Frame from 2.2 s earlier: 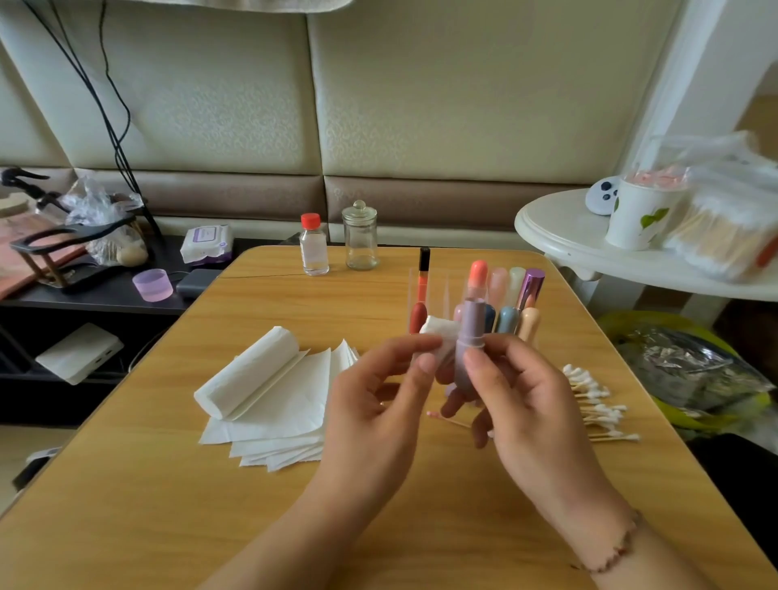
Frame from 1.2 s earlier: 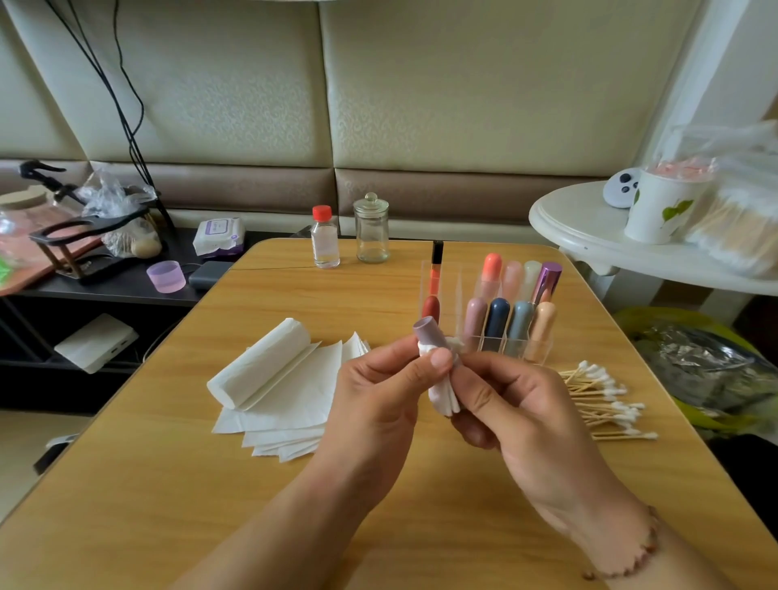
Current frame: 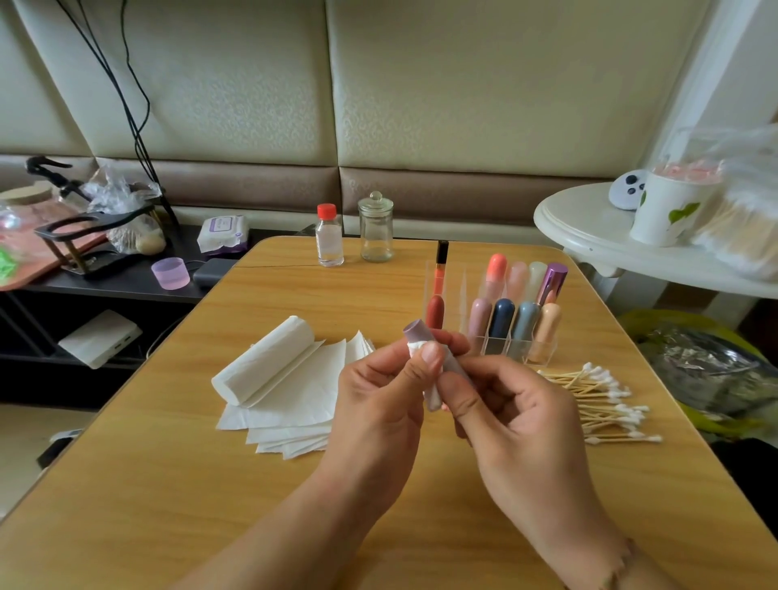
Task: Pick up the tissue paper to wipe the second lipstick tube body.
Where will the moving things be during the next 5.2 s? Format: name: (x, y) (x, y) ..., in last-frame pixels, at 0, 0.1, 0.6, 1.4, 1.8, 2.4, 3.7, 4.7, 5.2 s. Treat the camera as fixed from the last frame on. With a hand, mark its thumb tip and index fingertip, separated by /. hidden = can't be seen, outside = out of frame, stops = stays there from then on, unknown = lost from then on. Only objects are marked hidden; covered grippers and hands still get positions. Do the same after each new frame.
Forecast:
lilac lipstick tube with red bullet: (438, 354) (436, 352) (444, 372) (434, 355) (431, 355) (427, 343) (439, 350) (436, 342) (433, 348)
folded white tissue: (428, 378) (429, 378) (439, 393) (438, 379) (440, 384) (438, 379) (432, 371) (434, 362) (432, 360)
left hand: (446, 342)/(462, 347) (441, 344)/(461, 348) (440, 351)/(463, 360) (437, 338)/(456, 344) (439, 338)/(463, 346) (433, 330)/(466, 336) (434, 340)/(460, 356) (444, 338)/(454, 350) (440, 339)/(446, 344)
right hand: (443, 381)/(433, 370) (441, 384)/(431, 370) (460, 362)/(434, 400) (467, 354)/(441, 422) (478, 349)/(476, 443) (460, 390)/(451, 438) (458, 388)/(457, 441) (458, 354)/(441, 418) (460, 359)/(462, 454)

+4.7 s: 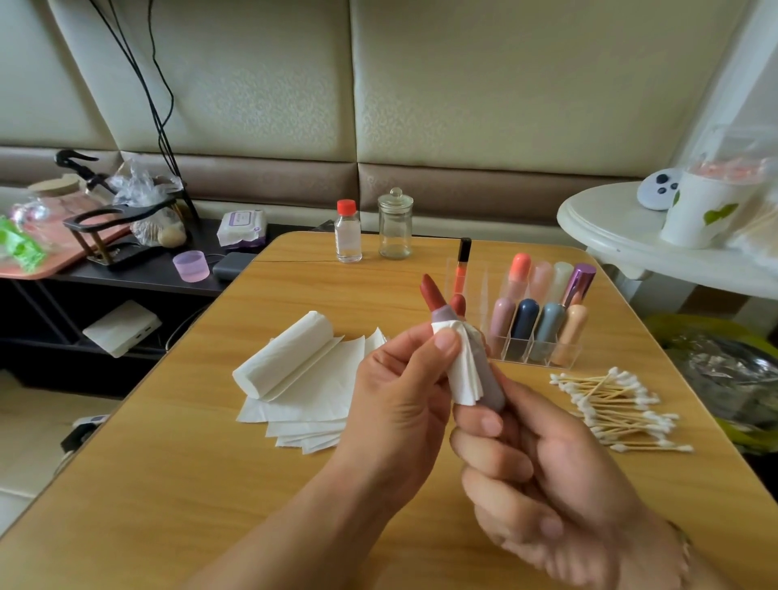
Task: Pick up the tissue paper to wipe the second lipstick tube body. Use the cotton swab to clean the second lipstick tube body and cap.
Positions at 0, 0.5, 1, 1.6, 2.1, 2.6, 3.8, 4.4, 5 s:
lilac lipstick tube with red bullet: (464, 342) (461, 347) (464, 351) (457, 346) (521, 315) (469, 330) (483, 366) (498, 366) (492, 358)
folded white tissue: (462, 362) (459, 359) (467, 362) (460, 359) (433, 345) (457, 365) (458, 440) hidden hidden
wooden cotton swab: hidden hidden hidden hidden hidden hidden (560, 375) (566, 368) (577, 370)
left hand: (475, 338)/(481, 350) (471, 338)/(473, 344) (484, 347)/(477, 341) (475, 340)/(476, 343) (434, 335)/(439, 308) (487, 355)/(497, 347) (471, 373)/(499, 410) (495, 381)/(502, 413) (507, 379)/(502, 388)
right hand: (486, 355)/(470, 420) (488, 360)/(490, 457) (509, 341)/(464, 430) (474, 363)/(470, 438) (533, 342)/(476, 380) (503, 352)/(466, 409) (540, 360)/(524, 356) (540, 354)/(529, 351) (549, 353)/(542, 342)

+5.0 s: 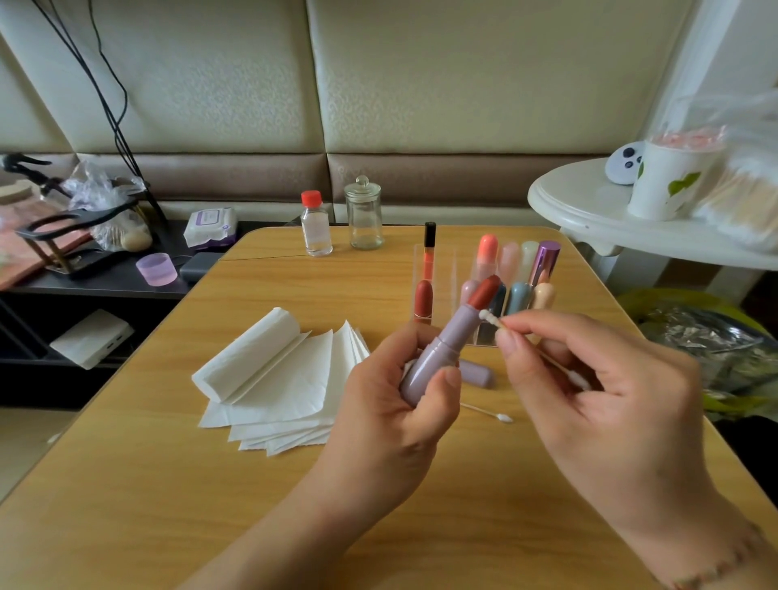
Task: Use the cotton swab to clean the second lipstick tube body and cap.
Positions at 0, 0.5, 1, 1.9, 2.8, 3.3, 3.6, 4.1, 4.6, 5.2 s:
lilac lipstick tube with red bullet: (447, 343) (455, 349) (450, 344) (464, 347) (447, 360) (444, 358) (447, 357) (445, 351) (454, 360) (460, 356)
wooden cotton swab: (534, 349) (532, 354) (538, 362) (499, 339) (466, 353) (468, 348) (471, 349) (473, 348) (482, 351) (489, 340)
left hand: (462, 363)/(459, 373) (469, 369)/(468, 373) (443, 354)/(472, 393) (464, 372)/(476, 329) (444, 375)/(483, 385) (432, 374)/(472, 381) (425, 371)/(473, 390) (463, 354)/(453, 371) (445, 348)/(484, 392) (446, 347)/(496, 386)
right hand: (504, 334)/(499, 323) (509, 336)/(507, 325) (517, 338)/(512, 340) (488, 345)/(479, 341) (465, 354)/(457, 331) (467, 347)/(451, 340) (463, 348)/(447, 356) (468, 354)/(451, 345) (471, 349)/(453, 350) (483, 345)/(462, 337)

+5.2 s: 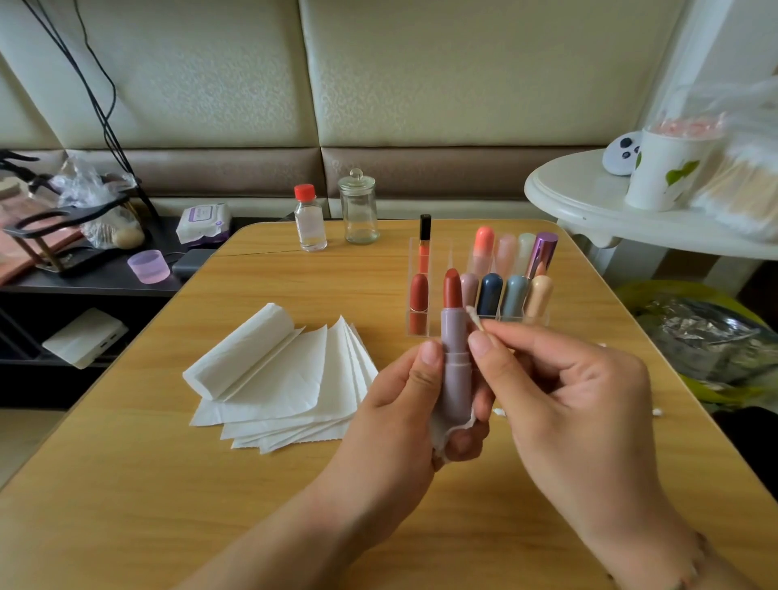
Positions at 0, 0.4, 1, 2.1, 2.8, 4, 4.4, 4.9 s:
lilac lipstick tube with red bullet: (456, 349) (456, 346) (459, 341) (451, 350) (455, 348) (434, 358) (417, 327) (436, 351)
folded white tissue: (446, 429) (446, 428) hidden (432, 436) (435, 432) hidden (408, 397) hidden
wooden cotton swab: (485, 332) (490, 333) (492, 334) (519, 341) (519, 345) (475, 346) (486, 332) (479, 363)
left hand: (441, 340)/(493, 379) (446, 342)/(497, 372) (459, 338)/(489, 363) (435, 339)/(501, 358) (444, 344)/(491, 372) (447, 366)/(426, 354) (415, 308)/(442, 341) (413, 322)/(459, 401)
right hand: (479, 338)/(458, 329) (477, 336)/(467, 321) (489, 344)/(482, 315) (493, 329)/(483, 314) (490, 336)/(476, 314) (458, 347)/(457, 359) (500, 333)/(491, 380) (468, 352)/(456, 389)

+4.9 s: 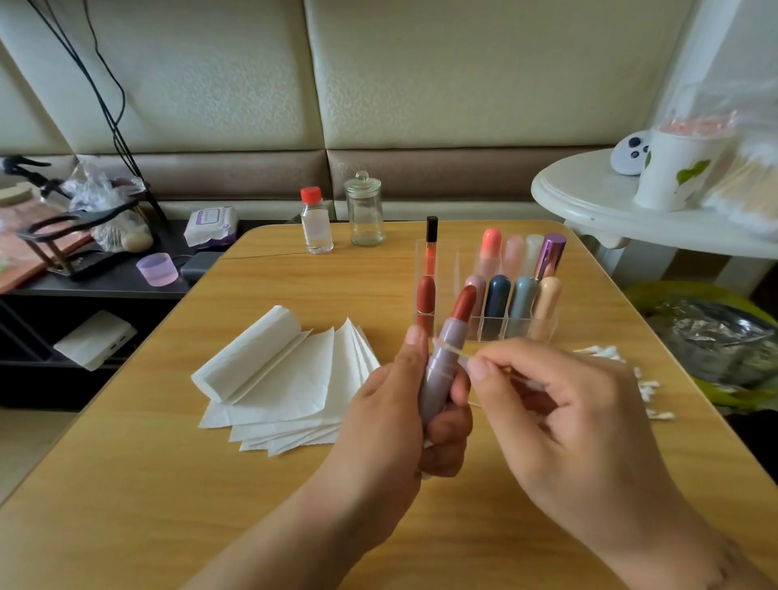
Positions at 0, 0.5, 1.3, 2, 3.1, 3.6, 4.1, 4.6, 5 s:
lilac lipstick tube with red bullet: (445, 354) (452, 341) (462, 348) (461, 350) (465, 355) (462, 356) (426, 342) (446, 326) (456, 325)
folded white tissue: hidden hidden (441, 427) (436, 442) (433, 447) (431, 451) (434, 418) (425, 411) (418, 397)
wooden cotton swab: (489, 366) (498, 364) (509, 368) (515, 353) (521, 367) (518, 377) (514, 353) (515, 342) (519, 353)
left hand: (422, 325)/(468, 405) (457, 334)/(472, 365) (451, 336)/(478, 381) (453, 332)/(497, 381) (461, 350)/(508, 406) (456, 352)/(501, 395) (460, 356)/(480, 386) (454, 346)/(471, 352) (483, 380)/(468, 368)
right hand: (477, 355)/(465, 392) (486, 352)/(474, 382) (496, 348)/(491, 392) (496, 347)/(487, 385) (506, 352)/(505, 395) (501, 364)/(499, 402) (505, 351)/(486, 364) (518, 341)/(493, 359) (510, 353)/(497, 384)

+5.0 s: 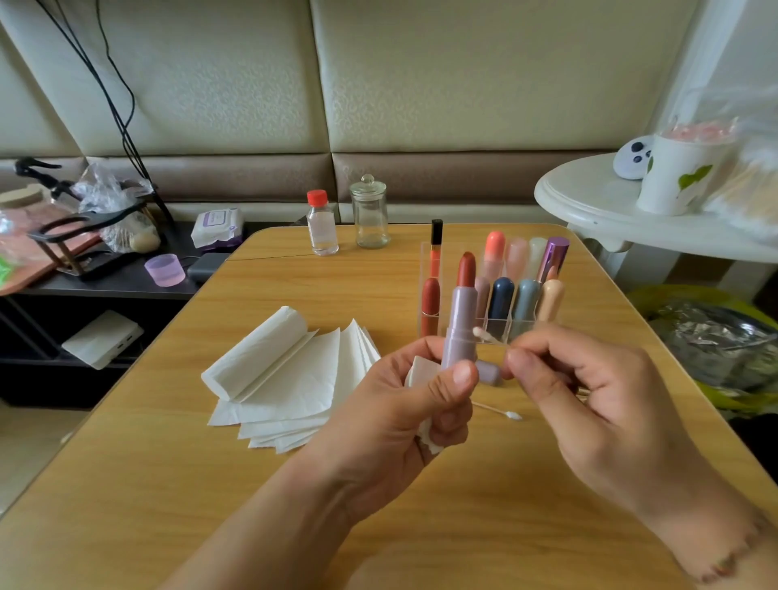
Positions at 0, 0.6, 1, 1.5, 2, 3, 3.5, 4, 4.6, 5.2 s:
lilac lipstick tube with red bullet: (461, 326) (395, 323) (406, 340) (401, 331) (405, 338) (400, 327) stops
folded white tissue: (424, 395) (409, 386) (444, 409) (422, 408) (415, 417) (405, 423) (402, 421) (412, 407) (422, 400) (421, 400)
lilac lipstick cap: (487, 372) (479, 373) (471, 341) (453, 350) (449, 354) (450, 365) (450, 366) (451, 369) (454, 364) (456, 357)
wooden cotton swab: (523, 354) (490, 336) (541, 306) (528, 334) (527, 357) (519, 386) (513, 366) (512, 386) (506, 389) (513, 356)
left hand: (487, 379)/(473, 368) (417, 345)/(426, 342) (459, 338)/(505, 343) (434, 322)/(472, 358) (436, 324)/(470, 362) (435, 334)/(457, 370) (437, 335)/(455, 368) (436, 344)/(451, 356) (437, 348)/(452, 346) (437, 350)/(448, 348)
right hand: (513, 354)/(500, 384) (467, 373)/(503, 364) (481, 369)/(550, 357) (536, 336)/(519, 371) (513, 359)/(496, 340) (514, 382)/(501, 391) (516, 368)/(503, 368) (504, 379)/(501, 400) (493, 379)/(496, 408) (513, 344)/(497, 367)

